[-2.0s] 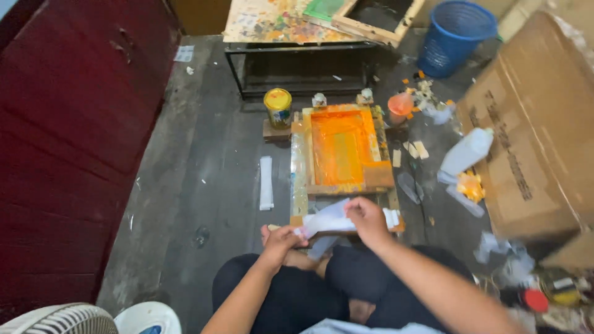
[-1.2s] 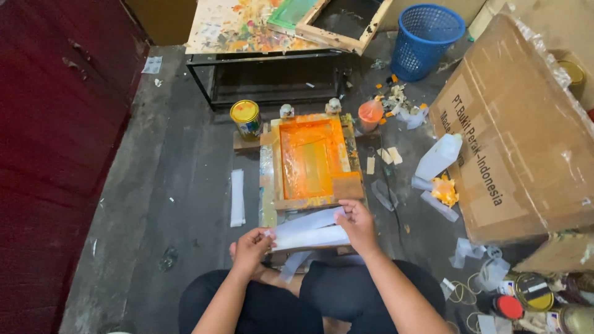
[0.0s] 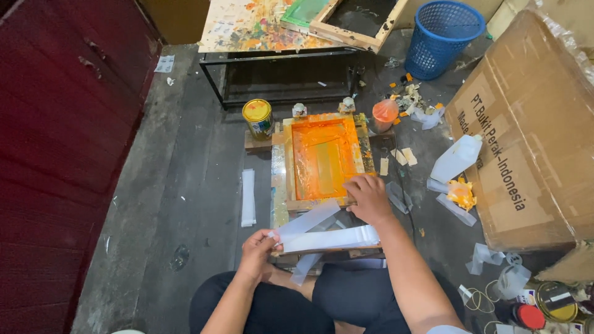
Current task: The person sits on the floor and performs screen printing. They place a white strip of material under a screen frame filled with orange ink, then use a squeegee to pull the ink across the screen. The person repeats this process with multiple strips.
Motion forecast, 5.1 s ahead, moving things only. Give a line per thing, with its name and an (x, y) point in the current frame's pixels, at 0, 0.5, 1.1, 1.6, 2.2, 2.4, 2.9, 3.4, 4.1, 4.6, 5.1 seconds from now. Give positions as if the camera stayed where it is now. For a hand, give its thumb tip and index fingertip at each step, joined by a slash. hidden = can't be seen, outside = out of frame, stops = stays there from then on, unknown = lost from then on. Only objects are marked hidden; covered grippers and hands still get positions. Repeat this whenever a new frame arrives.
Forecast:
translucent white strip: (308, 220) (316, 221) (333, 189) (340, 171) (350, 171) (357, 182) (357, 182) hidden hidden hidden hidden
wooden screen frame with orange ink: (325, 161) (325, 152) (325, 133) (325, 134) (327, 136) (328, 138) (328, 156) (326, 161) stops
small wooden squeegee: (362, 184) (363, 166) (367, 135) (367, 138) (367, 141) (368, 146) (361, 181) (357, 190) (358, 186) (336, 156) (328, 173)
left hand: (278, 236)/(277, 237) (280, 236)/(278, 233) (318, 221)/(313, 208) (328, 207)/(324, 193) (333, 204)/(321, 188) (323, 203)/(311, 192) (284, 213)/(277, 196) (284, 215)/(285, 202) (292, 204)/(287, 191) stops
right hand: (349, 207)/(343, 186) (350, 189)/(349, 180) (353, 155)/(348, 148) (352, 160)/(349, 153) (354, 162)/(349, 155) (352, 166)/(350, 156) (353, 203)/(346, 174) (352, 210)/(343, 176) (360, 194)/(350, 180) (343, 163)/(330, 151) (333, 179)/(321, 169)

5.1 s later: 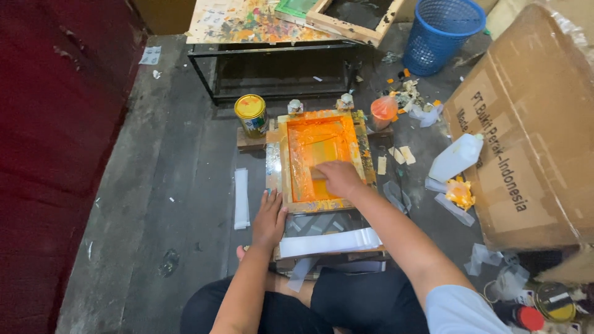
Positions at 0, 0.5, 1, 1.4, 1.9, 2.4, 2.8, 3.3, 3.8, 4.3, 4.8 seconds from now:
small wooden squeegee: (324, 173) (324, 164) (320, 155) (327, 192) (320, 153) (326, 187) (321, 153) (321, 167) (320, 162) stops
right hand: (330, 179)/(317, 168) (328, 169)/(320, 164) (323, 164)/(315, 148) (335, 203)/(320, 192) (323, 161)/(313, 146) (328, 195)/(321, 183) (322, 160)/(314, 152) (315, 174)/(312, 159) (321, 167)/(315, 164) (322, 170)/(315, 158) (321, 171)/(318, 167)

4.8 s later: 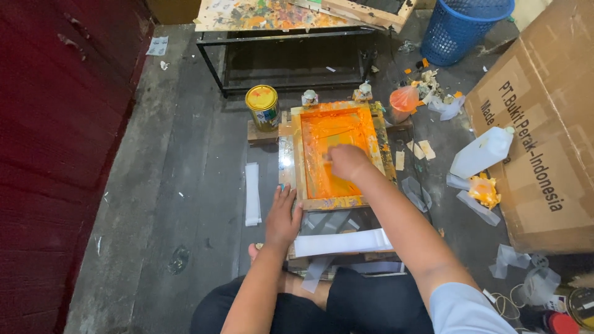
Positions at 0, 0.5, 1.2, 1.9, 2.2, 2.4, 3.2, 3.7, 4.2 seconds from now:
small wooden squeegee: (335, 156) (335, 155) (330, 144) (336, 191) (333, 146) (331, 148) (371, 180) (383, 186) (383, 186)
right hand: (337, 168)/(334, 163) (329, 164)/(330, 152) (329, 153)/(325, 142) (331, 195)/(332, 194) (330, 158)/(327, 146) (329, 159)/(325, 144) (367, 191)/(351, 174) (375, 196)/(362, 185) (373, 207)/(367, 186)

